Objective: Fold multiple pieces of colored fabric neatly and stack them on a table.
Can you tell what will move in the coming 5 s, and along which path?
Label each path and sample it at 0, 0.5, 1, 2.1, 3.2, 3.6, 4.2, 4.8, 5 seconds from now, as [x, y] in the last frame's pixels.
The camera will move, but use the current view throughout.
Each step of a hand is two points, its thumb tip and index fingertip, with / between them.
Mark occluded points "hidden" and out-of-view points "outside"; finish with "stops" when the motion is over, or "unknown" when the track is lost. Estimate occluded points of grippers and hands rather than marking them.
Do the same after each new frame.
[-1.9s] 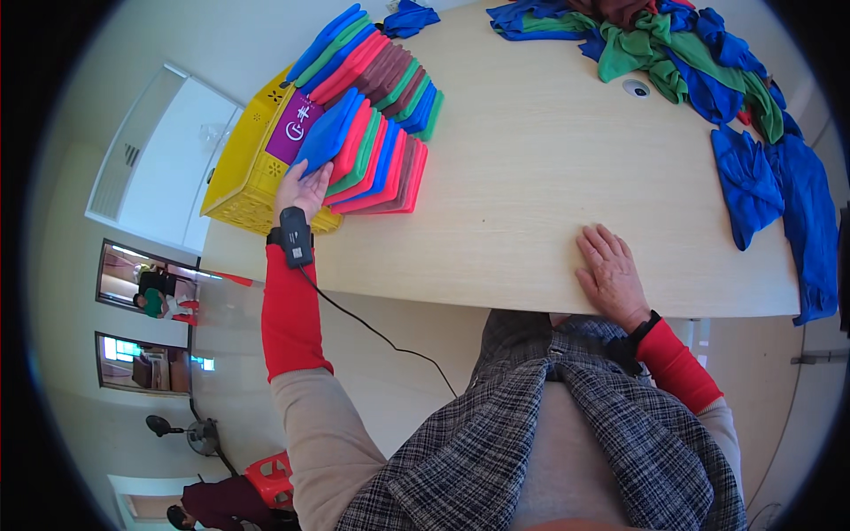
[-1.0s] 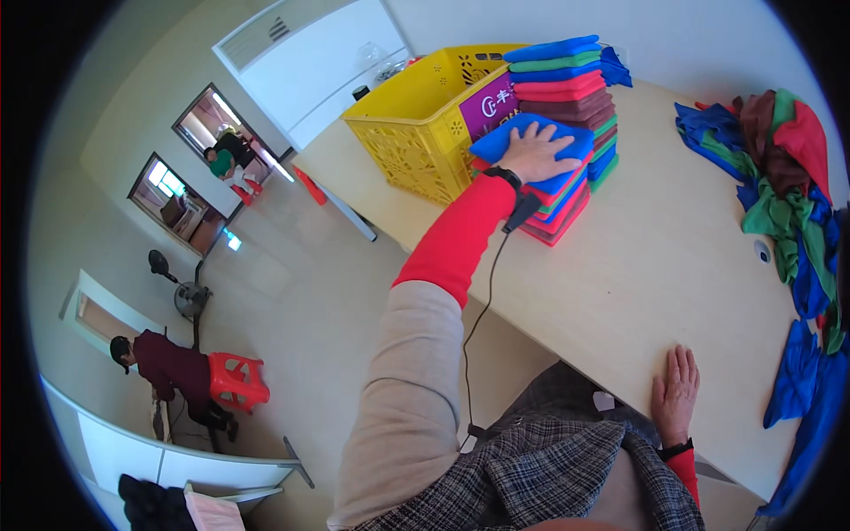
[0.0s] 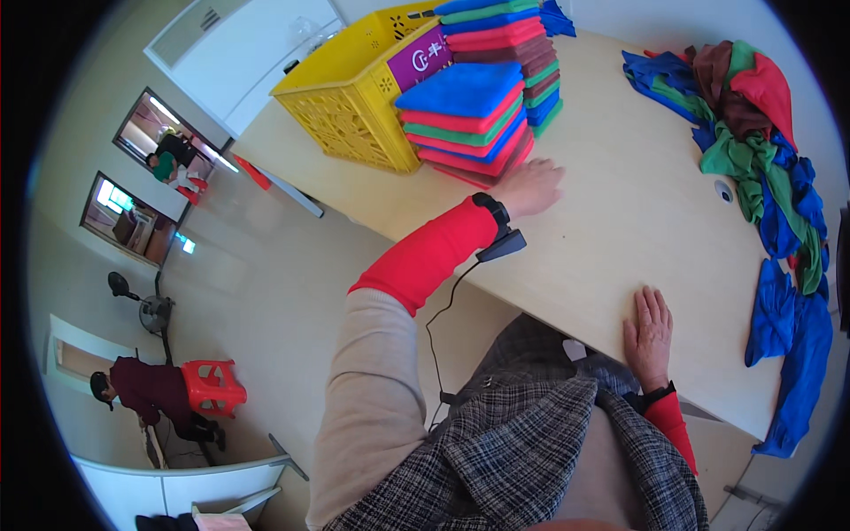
blue microfiber cloth: [770, 312] [770, 312] [770, 312] [465, 115] [446, 159] [455, 181] [484, 199] [474, 194] [457, 186]
left hand: [560, 193]/[557, 174] [512, 172]/[498, 146] [462, 92]/[458, 90] [291, 351]/[289, 342] [384, 149]/[371, 155] [360, 141]/[359, 146] [435, 162]/[443, 144] [430, 166]/[434, 150] [412, 164]/[411, 149]
right hand: [632, 323]/[643, 293] [618, 316]/[629, 287] [613, 308]/[620, 276] [473, 154]/[474, 149] [466, 160]/[459, 153] [505, 143]/[502, 133] [545, 178]/[543, 164] [486, 134]/[490, 132] [476, 118]/[472, 112]

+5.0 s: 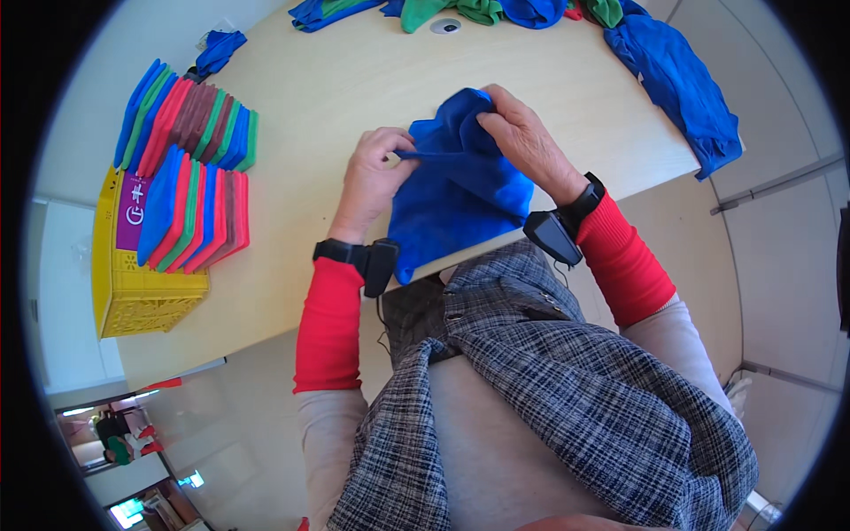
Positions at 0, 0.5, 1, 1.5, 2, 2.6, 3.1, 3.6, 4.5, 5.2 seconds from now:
blue microfiber cloth: [458, 186] [437, 190] [445, 205] [455, 190] [447, 175] [350, 98] [360, 92] [300, 112] [404, 109] [396, 112]
left hand: [414, 163]/[413, 149] [410, 143]/[403, 134] [415, 146]/[407, 131] [377, 140]/[371, 130] [281, 137]/[276, 135] [137, 123]/[138, 116] [144, 144]/[147, 136] [129, 196]/[130, 188] [472, 164]/[468, 159] [309, 211]/[302, 218]
right hand: [478, 118]/[473, 111] [430, 125]/[428, 123] [430, 141]/[426, 135] [475, 129]/[466, 122] [528, 135]/[525, 137] outside outside outside [481, 171]/[467, 160] [494, 184]/[483, 175]

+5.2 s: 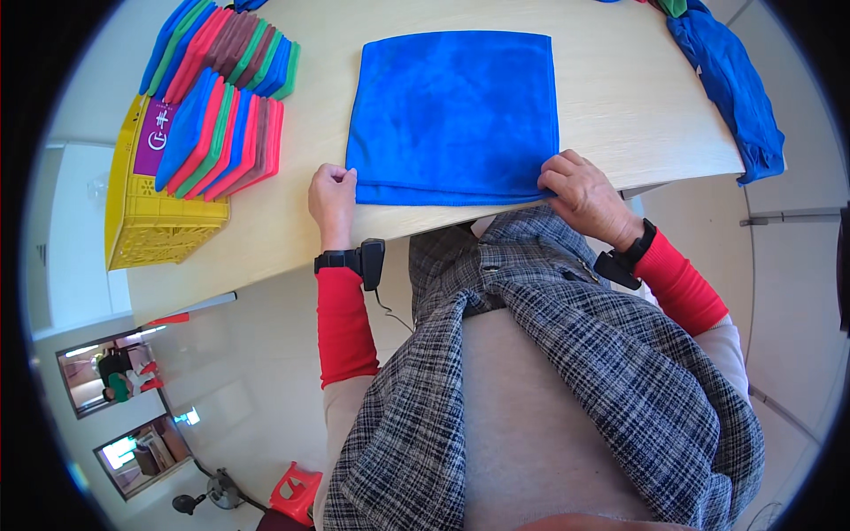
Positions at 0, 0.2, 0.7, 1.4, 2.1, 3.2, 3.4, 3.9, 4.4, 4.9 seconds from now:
blue microfiber cloth: [454, 117] [455, 116] [457, 115] [457, 121] [461, 128] stops
left hand: [353, 170]/[344, 176] [352, 165]/[343, 173] [349, 163]/[341, 162] [356, 196]/[358, 187] [350, 209]/[349, 200] [354, 225]/[353, 212] [361, 231]/[354, 214] [364, 228]/[357, 209] [374, 235]/[362, 214] [368, 227]/[366, 210]
right hand: [557, 198]/[547, 186] [556, 196]/[547, 186] [561, 198]/[552, 188] [566, 201]/[559, 189] [557, 199]/[556, 190] [559, 232]/[551, 210] [563, 218]/[557, 205] [563, 223]/[555, 210] [573, 202]/[562, 190] [582, 173]/[571, 165]

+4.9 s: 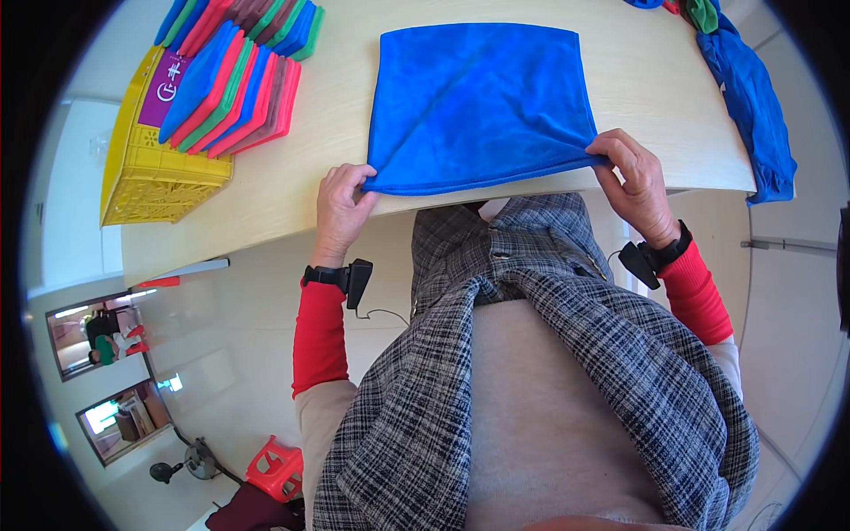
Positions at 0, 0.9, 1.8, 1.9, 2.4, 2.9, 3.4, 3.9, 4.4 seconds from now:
blue microfiber cloth: [481, 106] [498, 63] outside outside [500, 73] [496, 101] [505, 101] stops
left hand: [370, 192]/[370, 174] [344, 122]/[336, 114] outside outside [369, 152]/[371, 146] [374, 189]/[379, 182] [431, 88]/[415, 59] [425, 86]/[406, 61] [445, 64]/[430, 42]
right hand: [603, 162]/[595, 151] [649, 76]/[648, 65] unknown

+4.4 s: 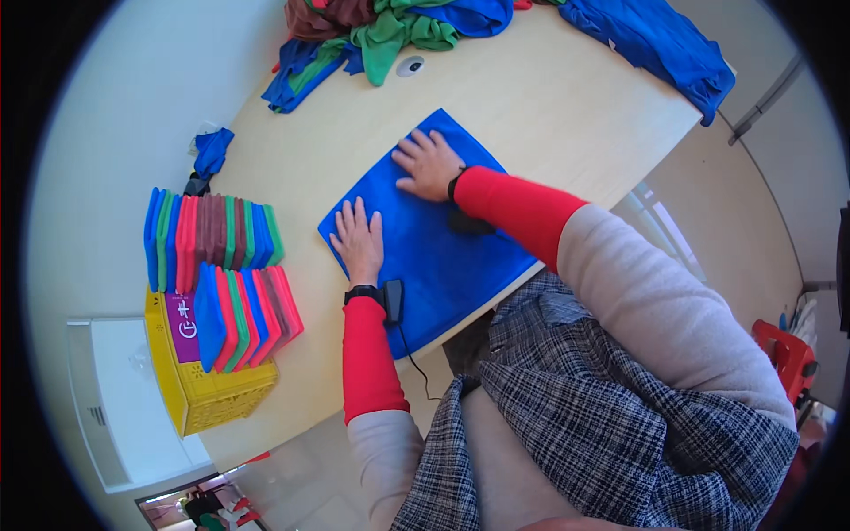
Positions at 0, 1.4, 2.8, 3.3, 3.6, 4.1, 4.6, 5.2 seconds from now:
left hand: [378, 215]/[357, 200] [385, 192]/[365, 176] [412, 270]/[386, 256] [448, 276]/[420, 254] [428, 299]/[400, 279] [394, 318]/[369, 302] [427, 236]/[405, 211] [374, 238]/[349, 222]
right hand: [398, 185]/[394, 154] [392, 174]/[390, 149] [508, 173]/[494, 145] [463, 262]/[446, 227] [487, 238]/[473, 202] [537, 189]/[528, 153] [427, 228]/[415, 195] [453, 160]/[442, 127]

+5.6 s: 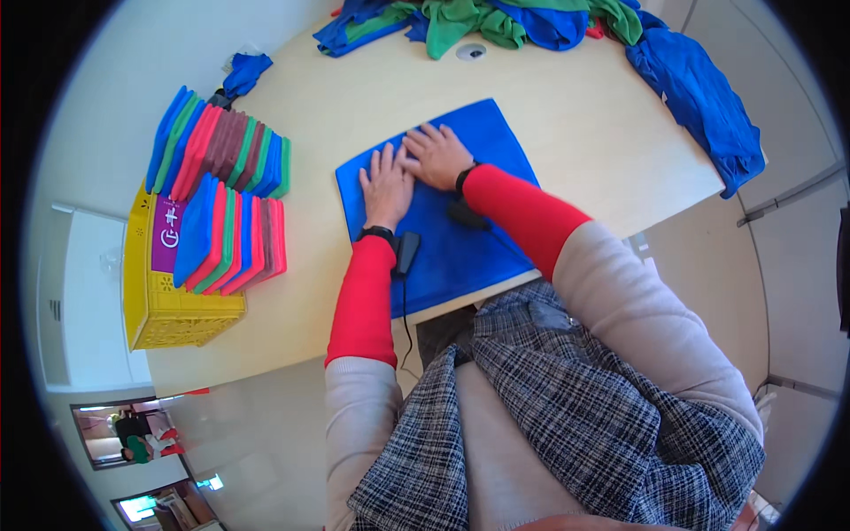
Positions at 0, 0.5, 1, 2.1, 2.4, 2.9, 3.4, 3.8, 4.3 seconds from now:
blue microfiber cloth: [445, 208] [445, 208] [445, 208] [428, 207] [427, 202] [430, 204] [441, 209] [445, 216] [451, 220]
left hand: [410, 169]/[397, 147] [358, 179]/[337, 167] [387, 265]/[364, 232] [343, 229]/[340, 227] [349, 210]/[342, 204] [350, 265]/[329, 244] [352, 272]/[328, 249] [362, 284]/[339, 259] [480, 276]/[482, 233]
right hand: [403, 163]/[403, 137] [471, 122]/[475, 99] [511, 203]/[504, 155] [507, 145]/[503, 139] [494, 143]/[498, 133] [523, 187]/[518, 169] [532, 198]/[520, 184] [544, 210]/[530, 200] [551, 211]/[538, 202]

